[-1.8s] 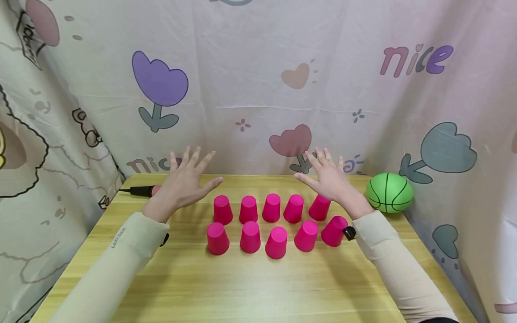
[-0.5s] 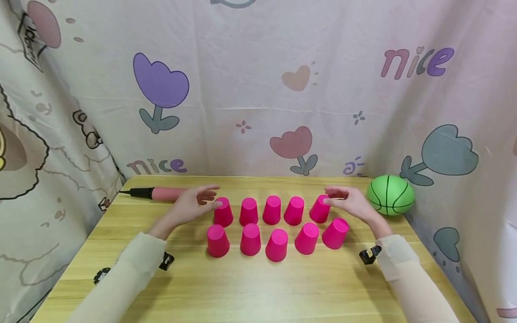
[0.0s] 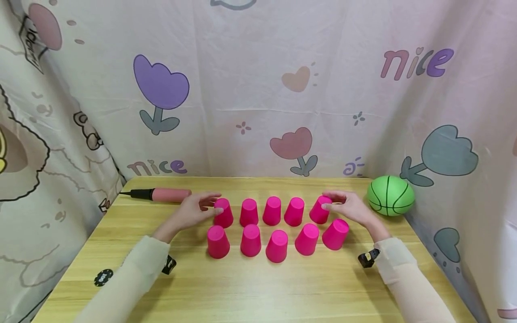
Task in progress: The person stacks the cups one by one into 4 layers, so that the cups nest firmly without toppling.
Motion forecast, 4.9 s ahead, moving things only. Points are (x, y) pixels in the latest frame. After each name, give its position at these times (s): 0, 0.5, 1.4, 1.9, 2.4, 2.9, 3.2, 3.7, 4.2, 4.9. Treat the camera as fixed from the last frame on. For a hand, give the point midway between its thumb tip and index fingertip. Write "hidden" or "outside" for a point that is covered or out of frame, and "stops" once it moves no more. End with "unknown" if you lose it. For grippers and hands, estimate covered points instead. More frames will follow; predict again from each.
pink plastic cup: (224, 213) (224, 213) (229, 191) (235, 178) (240, 174) (242, 177) stops
pink plastic cup: (320, 210) (320, 210) (320, 210) (320, 210) (320, 210) (320, 210) (320, 210) (320, 209) (320, 209) (306, 189)
left hand: (214, 204) (215, 206) (221, 185) (228, 171) (234, 166) (238, 171) (237, 174) (238, 173) (233, 169) (219, 194)
right hand: (320, 200) (320, 201) (320, 201) (320, 202) (320, 202) (319, 202) (319, 202) (319, 202) (318, 202) (303, 182)

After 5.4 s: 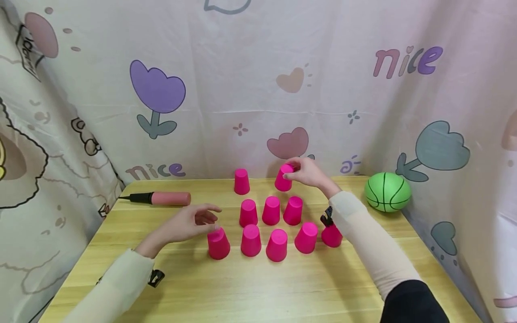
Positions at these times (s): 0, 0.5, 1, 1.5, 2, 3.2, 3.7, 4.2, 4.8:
pink plastic cup: (284, 178) (270, 175) (263, 177) (262, 181) stops
pink plastic cup: (218, 243) (218, 243) (218, 243) (218, 243) (218, 243) (218, 243) (220, 236) (224, 217) (224, 198)
left hand: (213, 222) (209, 235) (210, 239) (210, 239) (210, 239) (211, 239) (214, 230) (218, 209) (216, 190)
right hand: (280, 172) (264, 169) (257, 171) (255, 175) (255, 176) (267, 169) (280, 172) (305, 186) (329, 208)

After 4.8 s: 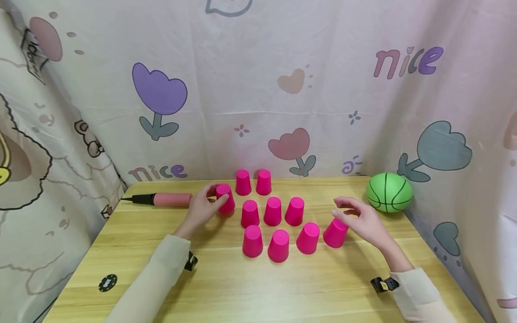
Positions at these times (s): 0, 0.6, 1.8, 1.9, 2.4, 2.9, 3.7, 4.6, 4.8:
pink plastic cup: (225, 199) (225, 189) (226, 183) stops
pink plastic cup: (335, 232) (335, 232) (335, 232) (335, 232) (333, 230) (333, 231) (323, 215) (303, 193) (298, 190)
left hand: (218, 191) (218, 181) (219, 175) (219, 175) (217, 176) (216, 176) (212, 183) (240, 205) (241, 206)
right hand: (331, 208) (335, 221) (338, 227) (337, 227) (337, 227) (337, 227) (326, 210) (301, 186) (297, 184)

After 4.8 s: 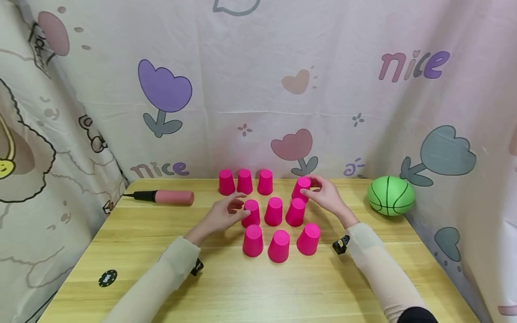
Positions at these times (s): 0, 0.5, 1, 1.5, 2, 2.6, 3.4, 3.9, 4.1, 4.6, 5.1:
pink plastic cup: (301, 190) (293, 185) (288, 185) stops
pink plastic cup: (251, 213) (251, 213) (251, 213) (251, 213) (251, 213) (251, 213) (241, 189) (239, 173) (239, 168) (237, 163) (235, 163)
left hand: (243, 205) (245, 207) (247, 208) (246, 209) (246, 210) (247, 210) (234, 183) (233, 168) (233, 163) (230, 157) (227, 157)
right hand: (299, 185) (291, 180) (285, 178) (283, 178) (280, 178) (286, 176) (302, 194) (311, 214) (312, 221) (309, 231) (306, 234)

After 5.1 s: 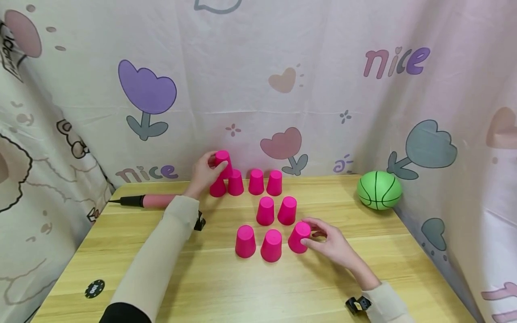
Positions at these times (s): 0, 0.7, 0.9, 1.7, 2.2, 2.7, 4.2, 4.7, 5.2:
pink plastic cup: (300, 237) (299, 237) (300, 237) (305, 218) (292, 187) (280, 174) (268, 165) stops
left hand: (216, 158) (216, 157) (217, 157) (208, 161) (214, 179) (230, 204) (242, 238) stops
right hand: (298, 233) (298, 235) (297, 235) (304, 215) (290, 183) (278, 170) (264, 160) stops

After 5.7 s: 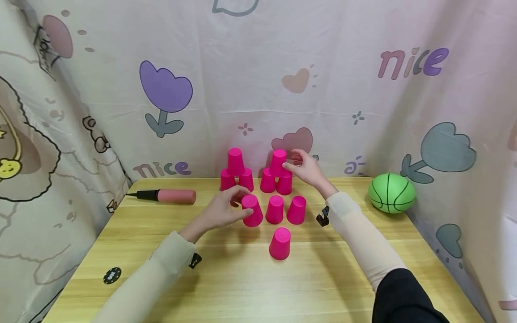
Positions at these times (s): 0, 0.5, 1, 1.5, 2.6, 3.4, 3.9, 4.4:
pink plastic cup: (252, 211) (253, 184) (257, 167) (258, 161) stops
pink plastic cup: (296, 210) (296, 210) (296, 210) (296, 210) (297, 210) (297, 210) (298, 204) (300, 185)
left hand: (246, 206) (247, 179) (253, 160) (254, 154) (253, 155) (251, 151) (253, 167) (259, 187)
right hand: (283, 158) (288, 174) (289, 194) (289, 200) (289, 202) (291, 207) (293, 200) (295, 180)

